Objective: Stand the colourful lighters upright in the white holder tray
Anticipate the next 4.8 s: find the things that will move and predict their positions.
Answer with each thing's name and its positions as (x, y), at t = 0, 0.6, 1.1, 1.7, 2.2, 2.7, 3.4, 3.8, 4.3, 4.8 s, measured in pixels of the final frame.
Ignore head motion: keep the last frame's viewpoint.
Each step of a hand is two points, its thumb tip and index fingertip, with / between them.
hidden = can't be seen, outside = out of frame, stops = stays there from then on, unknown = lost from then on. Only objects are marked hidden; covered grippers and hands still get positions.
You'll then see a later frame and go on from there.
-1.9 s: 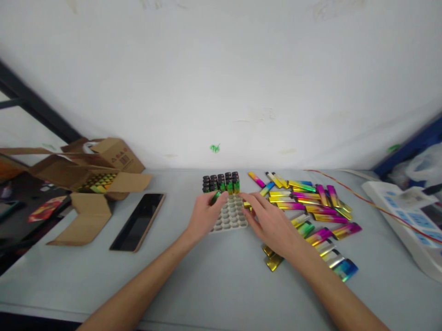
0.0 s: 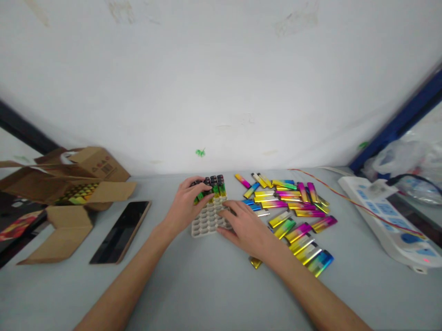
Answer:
green and gold lighter: (285, 228) (285, 228) (285, 228) (278, 212) (223, 208) (206, 205) (199, 202) (199, 202) (193, 197) (212, 189)
left hand: (211, 194)/(211, 190) (207, 194)/(208, 182) (260, 264)/(268, 255) (250, 238)/(254, 223) (233, 215)/(232, 209) (212, 191)/(215, 209) (210, 196)/(204, 211) (208, 189)/(203, 208) (199, 184)/(203, 190) (216, 195)/(216, 191)
right hand: (219, 229)/(219, 217) (233, 207)/(232, 200) (295, 225)/(288, 219) (280, 219)/(273, 214) (238, 193)/(239, 191) (244, 203)/(240, 196) (245, 204)/(240, 201) (220, 233)/(214, 222) (221, 233)/(218, 214) (223, 230)/(217, 214)

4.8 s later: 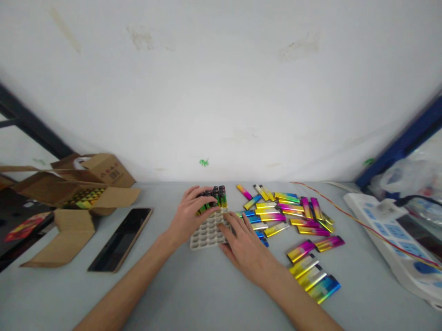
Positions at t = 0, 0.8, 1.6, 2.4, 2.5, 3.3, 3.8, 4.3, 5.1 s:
green and gold lighter: (287, 200) (287, 200) (289, 199) (194, 212) (184, 209) (195, 221) (207, 209) (222, 199) (223, 203)
left hand: (218, 206)/(217, 202) (219, 204)/(222, 196) (288, 197)/(290, 195) (206, 209)/(199, 220) (194, 206)/(187, 222) (204, 209)/(198, 229) (212, 205)/(214, 213) (226, 203)/(228, 198) (244, 220)/(249, 219)
right hand: (223, 243)/(218, 226) (221, 246)/(218, 228) (366, 182)/(352, 188) (281, 193)/(278, 198) (267, 199)/(264, 206) (245, 214)/(246, 222) (226, 239)/(226, 230) (223, 251)/(220, 235) (269, 201)/(265, 199)

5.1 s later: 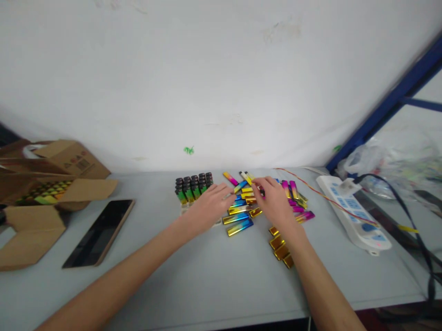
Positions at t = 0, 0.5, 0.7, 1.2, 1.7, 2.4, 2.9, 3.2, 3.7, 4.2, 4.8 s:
blue and gold lighter: (233, 197) (236, 196) (224, 190) (194, 208) (189, 207) (178, 194) (176, 198) (179, 200) stops
left hand: (230, 204)/(235, 203) (238, 200)/(243, 195) (232, 195)/(234, 191) (197, 198)/(196, 218) (194, 195)/(194, 213) (181, 199)/(182, 194) (180, 201)/(180, 198) (184, 203)/(184, 199) (184, 194)/(181, 170) (241, 187)/(240, 183) (244, 186)/(237, 186)
right hand: (253, 186)/(250, 185) (259, 183)/(255, 182) (261, 182)/(256, 181) (247, 190)/(245, 190) (244, 193)/(240, 193) (265, 179)/(263, 181) (239, 197)/(237, 195) (215, 235)/(213, 218) (213, 233)/(213, 217) (204, 253)/(218, 247) (197, 261)/(213, 251)

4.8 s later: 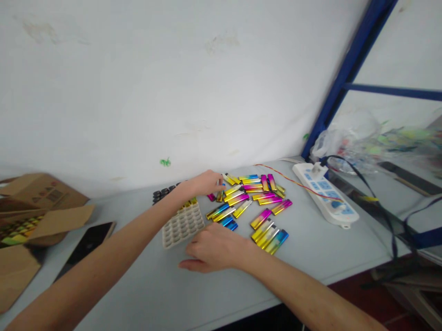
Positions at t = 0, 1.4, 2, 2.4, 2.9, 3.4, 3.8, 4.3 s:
blue and gold lighter: (218, 211) (221, 206) (171, 202) (175, 210) (173, 207) (164, 203) (166, 208) (168, 209)
left hand: (225, 188)/(219, 189) (223, 210)/(221, 209) (178, 197)/(175, 217) (178, 198)/(179, 220) (175, 194)/(181, 207) (166, 197)/(166, 196) (169, 207)/(168, 203) (170, 208)/(170, 202)
right hand: (179, 270)/(198, 258) outside (192, 230)/(207, 241) (190, 233)/(205, 246) (188, 236)/(203, 247) (190, 237)/(194, 238) (192, 231)/(194, 232) (237, 181)/(240, 182)

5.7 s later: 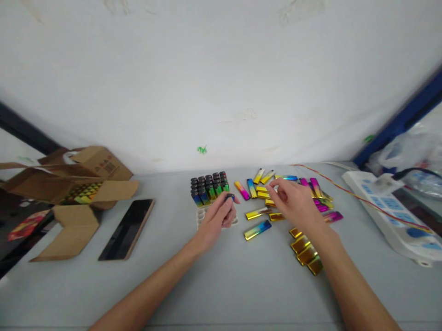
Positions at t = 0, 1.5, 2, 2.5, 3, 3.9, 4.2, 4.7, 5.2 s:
blue and gold lighter: (229, 199) (212, 193) (212, 195) (213, 195) (213, 195) (213, 195) hidden hidden hidden
blue and gold lighter: (258, 230) (258, 230) (258, 230) (262, 226) (238, 208) (219, 207) (217, 203) (219, 192) (219, 193)
left hand: (232, 198)/(239, 206) (215, 193)/(216, 188) (214, 193)/(217, 187) (262, 232)/(263, 221) (243, 211)/(247, 202) (223, 196)/(221, 215) (221, 188)/(223, 193) (217, 192)/(217, 186) (219, 192)/(218, 187)

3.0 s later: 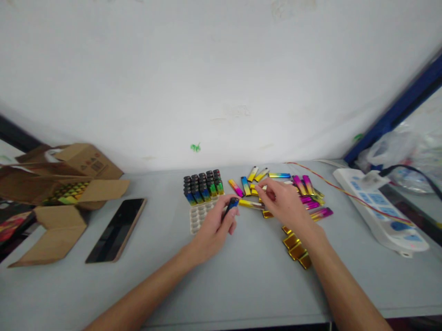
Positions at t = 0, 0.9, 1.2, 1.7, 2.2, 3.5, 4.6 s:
blue and gold lighter: (231, 206) (212, 206) (209, 201) (210, 190) (211, 191) (213, 190) hidden
blue and gold lighter: (245, 186) (245, 186) (245, 186) (245, 186) (245, 186) (246, 184) (213, 194)
left hand: (236, 209)/(241, 200) (216, 195)/(214, 213) (213, 186)/(216, 191) (210, 190)/(210, 184) (212, 190)/(211, 185) (211, 189)/(210, 180) (215, 188)/(216, 193)
right hand: (256, 187)/(258, 192) (254, 190)/(255, 193) (255, 190)/(256, 193) (256, 189)/(257, 193) (257, 188)/(259, 192) (245, 190)/(243, 186) (222, 211)/(224, 207)

